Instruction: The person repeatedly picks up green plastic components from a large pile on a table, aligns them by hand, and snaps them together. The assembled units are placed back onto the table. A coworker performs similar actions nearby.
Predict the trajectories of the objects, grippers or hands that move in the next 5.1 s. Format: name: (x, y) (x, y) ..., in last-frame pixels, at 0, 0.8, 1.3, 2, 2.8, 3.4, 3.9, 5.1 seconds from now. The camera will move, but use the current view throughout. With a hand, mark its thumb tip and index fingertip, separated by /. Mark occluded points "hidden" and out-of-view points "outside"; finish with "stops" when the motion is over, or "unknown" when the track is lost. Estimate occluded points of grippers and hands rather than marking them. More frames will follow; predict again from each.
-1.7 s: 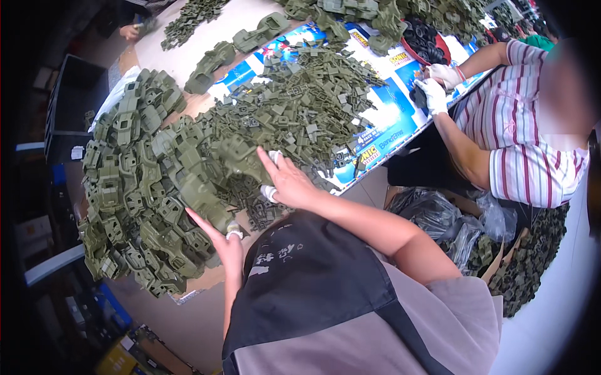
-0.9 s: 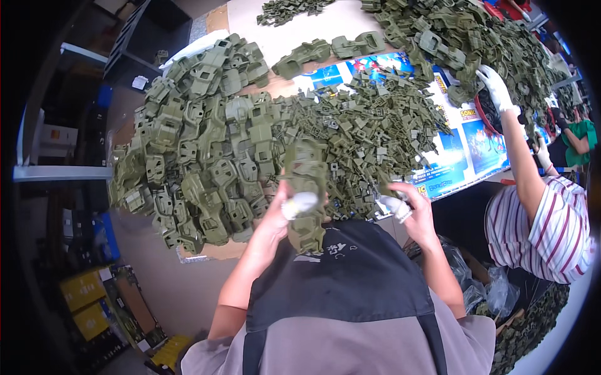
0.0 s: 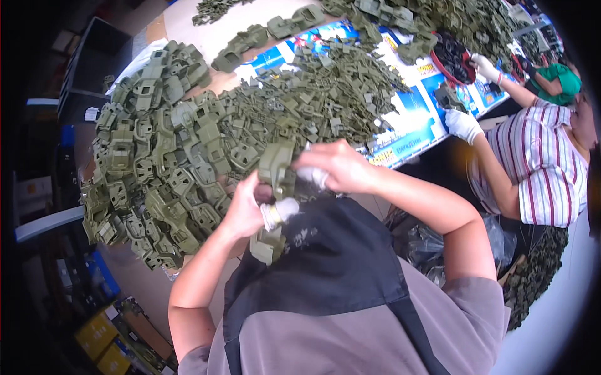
green toy truck body half: (273, 199) (258, 198) (274, 205) (238, 207) (237, 191) (235, 192) (236, 190) (284, 213)
green toy truck mating half: (245, 156) (245, 156) (245, 156) (245, 156) (229, 185) (235, 186) (231, 185) (269, 207)
left hand: (295, 206)/(285, 167) (242, 181)/(267, 184) (267, 176)/(271, 172) (219, 198)/(240, 186) (253, 189)/(222, 172) (254, 196)/(229, 179) (224, 198)/(208, 184) (268, 232)/(254, 195)
right hand: (319, 174)/(299, 166) (365, 190)/(365, 180) (316, 228)/(298, 222) (299, 207)/(273, 197) (279, 214)/(262, 171) (284, 218)/(262, 169) (286, 200)/(271, 171) (322, 195)/(306, 165)

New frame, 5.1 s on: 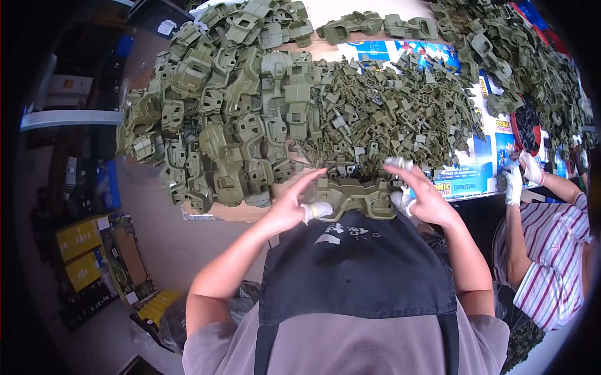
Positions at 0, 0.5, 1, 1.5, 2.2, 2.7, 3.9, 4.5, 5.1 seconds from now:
green toy truck body half: (349, 201) (357, 205) (365, 173) (365, 177) (199, 72) hidden hidden hidden hidden
green toy truck mating half: (351, 191) (359, 197) (370, 168) (370, 171) (204, 67) hidden hidden hidden hidden
green toy truck body half: hidden hidden hidden hidden hidden (193, 59) (315, 157) (324, 179) (329, 186)
left hand: (326, 213)/(325, 171) (339, 214)/(336, 177) (351, 185)/(345, 138) (341, 200)/(316, 139) (208, 93)/(197, 62) (172, 89)/(172, 80) (303, 159)/(316, 143) (340, 175)/(341, 145) (345, 195)/(349, 160)
right hand: (391, 199)/(389, 165) (352, 204)/(331, 169) (378, 182)/(381, 123) (400, 197)/(405, 156) (507, 111)/(509, 108) (356, 131)/(349, 113) (377, 122)/(385, 110) (381, 172)/(366, 153) (378, 178)/(361, 164)

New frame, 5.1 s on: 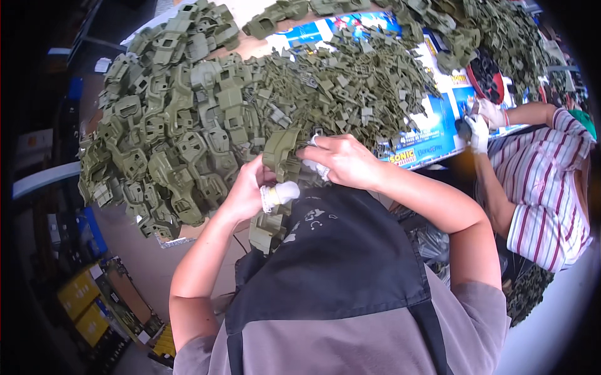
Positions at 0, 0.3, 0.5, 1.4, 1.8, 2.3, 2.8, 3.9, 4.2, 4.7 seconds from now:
green toy truck body half: (276, 187) (250, 170) (252, 174) (281, 184) (281, 187) (277, 190) (223, 168) (246, 165) (299, 172) (306, 199)
green toy truck mating half: hidden (301, 167) (301, 167) hidden hidden hidden (285, 141) (246, 159) (298, 169) (304, 193)
left hand: (294, 192)/(291, 155) (238, 155)/(248, 146) (240, 155)/(257, 151) (275, 155)/(285, 156) (278, 160)/(283, 155) (272, 171)/(277, 169) (198, 165)/(212, 148) (250, 163)/(236, 146) (298, 186)/(282, 127) (302, 202)/(304, 167)
right hand: (326, 166)/(304, 156) (364, 167)/(365, 160) (362, 186)/(364, 181) (329, 217)/(309, 212) (324, 213)/(305, 211) (316, 212)/(299, 212) (320, 159)/(311, 132) (298, 180)/(282, 160) (317, 186)/(310, 146) (324, 194)/(311, 172)

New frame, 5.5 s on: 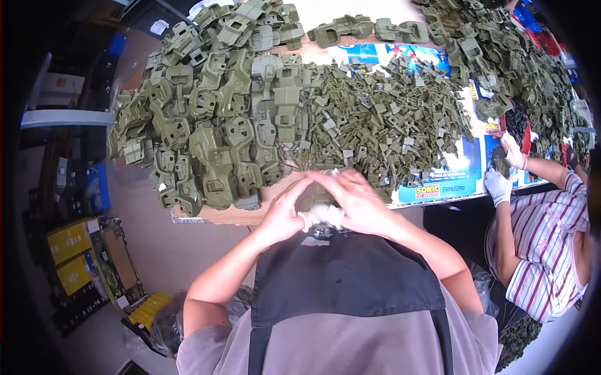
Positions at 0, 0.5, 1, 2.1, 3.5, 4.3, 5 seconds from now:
green toy truck body half: (324, 199) (326, 184) (343, 203) (127, 130) hidden hidden hidden
green toy truck mating half: (327, 194) (329, 180) (348, 199) (128, 126) hidden hidden hidden
green toy truck body half: hidden hidden hidden hidden (283, 164) (301, 186) (318, 189)
left hand: (315, 216)/(312, 175) (323, 207)/(314, 157) (340, 206)/(343, 167) (142, 140)/(120, 114) (293, 204)/(258, 162) (306, 170)/(299, 144) (338, 194)/(336, 155)
right hand: (324, 210)/(316, 174) (339, 192)/(327, 151) (366, 199)/(355, 153) (504, 97)/(509, 89) (319, 201)/(326, 138) (356, 164)/(342, 149) (357, 174)/(346, 162)

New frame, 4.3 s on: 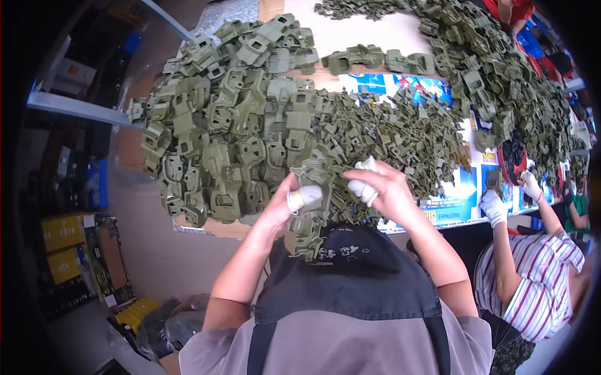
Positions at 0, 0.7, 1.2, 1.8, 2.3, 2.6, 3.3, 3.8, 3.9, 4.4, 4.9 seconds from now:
green toy truck body half: (308, 206) (324, 210) (308, 203) (331, 220) (310, 210) (270, 189) (302, 183) (316, 178) (317, 181) (334, 202) (331, 230)
green toy truck mating half: hidden hidden hidden (311, 169) (311, 169) (311, 169) (314, 179) (324, 173) (328, 177) (338, 196) (334, 225)
left hand: (314, 191)/(308, 166) (343, 216)/(342, 180) (299, 175)/(316, 176) (339, 195)/(341, 194) (301, 187)/(312, 187) (242, 175)/(254, 162) (325, 192)/(294, 161) (345, 210)/(305, 167) (337, 200)/(300, 159) (330, 206)/(323, 151) (337, 236)/(356, 204)
right hand: (361, 189)/(350, 175) (360, 199)/(351, 187) (402, 162)/(401, 153) (364, 242)/(348, 240) (345, 238)/(330, 219) (339, 204)/(329, 173) (334, 226)/(335, 181) (342, 227)/(355, 176) (337, 232)/(352, 177) (362, 216)/(364, 182) (360, 234)/(353, 212)

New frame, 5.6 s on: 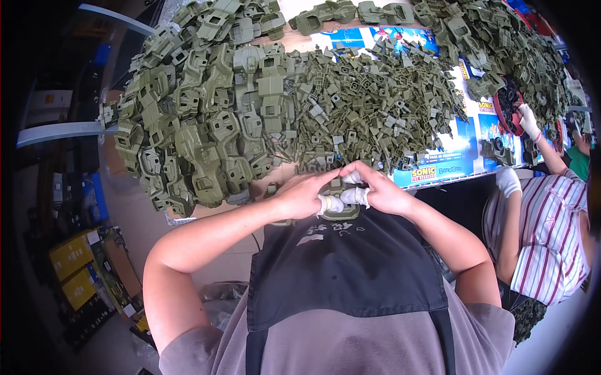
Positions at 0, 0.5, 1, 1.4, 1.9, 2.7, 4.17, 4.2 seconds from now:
green toy truck body half: (327, 203) (327, 200) (327, 176) (318, 190) (324, 166) (345, 157) hidden hidden
green toy truck mating half: (330, 197) (330, 194) (329, 170) (320, 185) (327, 160) (348, 149) hidden hidden
left hand: (331, 203)/(341, 168) (330, 195)/(337, 169) (305, 185)/(297, 130) (317, 207)/(305, 165) (319, 192)/(287, 128) (317, 185)/(290, 119) (251, 154)/(255, 129) (268, 163)/(261, 135)
right hand: (346, 194)/(345, 178) (358, 192)/(343, 172) (366, 173)/(359, 158) (311, 202)/(307, 159) (338, 165)/(326, 118) (383, 176)/(388, 120) (303, 193)/(294, 142) (309, 192)/(303, 145)

